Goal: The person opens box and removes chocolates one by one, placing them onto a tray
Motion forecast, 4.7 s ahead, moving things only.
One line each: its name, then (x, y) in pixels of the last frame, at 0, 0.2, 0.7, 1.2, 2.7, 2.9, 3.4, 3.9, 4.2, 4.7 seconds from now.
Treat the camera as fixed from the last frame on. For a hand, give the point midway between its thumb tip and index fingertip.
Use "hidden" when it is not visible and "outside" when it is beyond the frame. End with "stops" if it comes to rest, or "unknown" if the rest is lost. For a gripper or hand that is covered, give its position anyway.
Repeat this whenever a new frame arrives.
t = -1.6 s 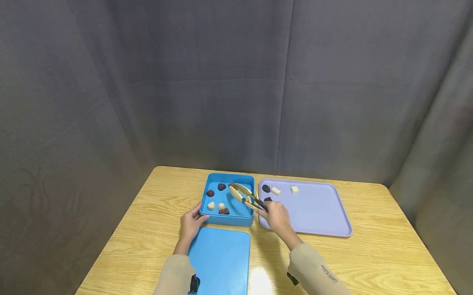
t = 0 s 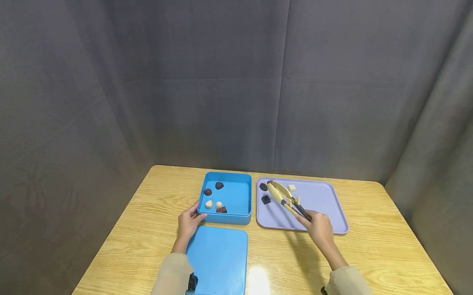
cream and black tongs: (289, 202) (292, 205) (295, 212) (295, 212) (287, 205) (284, 205) (275, 202) (266, 201) (259, 203) (249, 203)
brown rectangular chocolate: (270, 182) (273, 187) (276, 194) (277, 195) stops
right hand: (297, 210) (300, 214) (302, 219) (303, 219) (296, 214) (293, 212) (284, 209) (276, 209) (270, 211) (262, 212)

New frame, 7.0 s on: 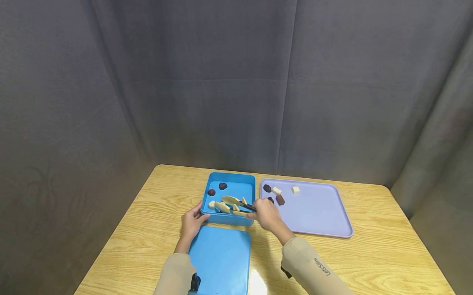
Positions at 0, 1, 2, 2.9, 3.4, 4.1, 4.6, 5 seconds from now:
cream and black tongs: (237, 208) (241, 204) (252, 200) (266, 198) (281, 199) (303, 204) (309, 206) (310, 207)
round white chocolate: (221, 204) (223, 198) (232, 190) (244, 184) (258, 183) (281, 188) (289, 191) (291, 193)
right hand: (250, 212) (254, 211) (263, 207) (276, 205) (289, 206) (309, 211) (315, 214) (316, 217)

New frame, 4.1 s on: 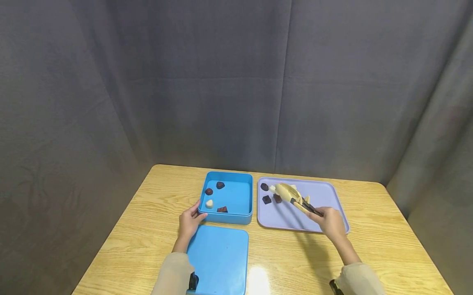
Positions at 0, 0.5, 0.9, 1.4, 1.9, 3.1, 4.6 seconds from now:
cream and black tongs: (300, 202) (306, 204) (307, 205) (307, 206) (305, 203) (288, 204) (260, 202)
round white chocolate: (278, 186) (287, 189) (288, 191) (288, 193) hidden (289, 198) (289, 198)
right hand: (306, 209) (312, 212) (313, 215) (313, 215) (313, 216) (297, 212) (270, 212)

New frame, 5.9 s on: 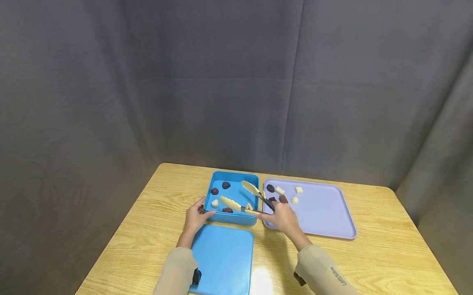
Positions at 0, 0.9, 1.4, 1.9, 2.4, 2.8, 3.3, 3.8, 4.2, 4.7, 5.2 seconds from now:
cream and black tongs: (253, 202) (246, 197) (243, 195) (241, 195) (241, 194) (242, 194) (242, 194) (241, 195) (242, 194) (245, 194) (250, 195)
right hand: (263, 210) (256, 206) (252, 204) (250, 203) (251, 203) (251, 201) (251, 201) (250, 200) (251, 200) (255, 202) (259, 201)

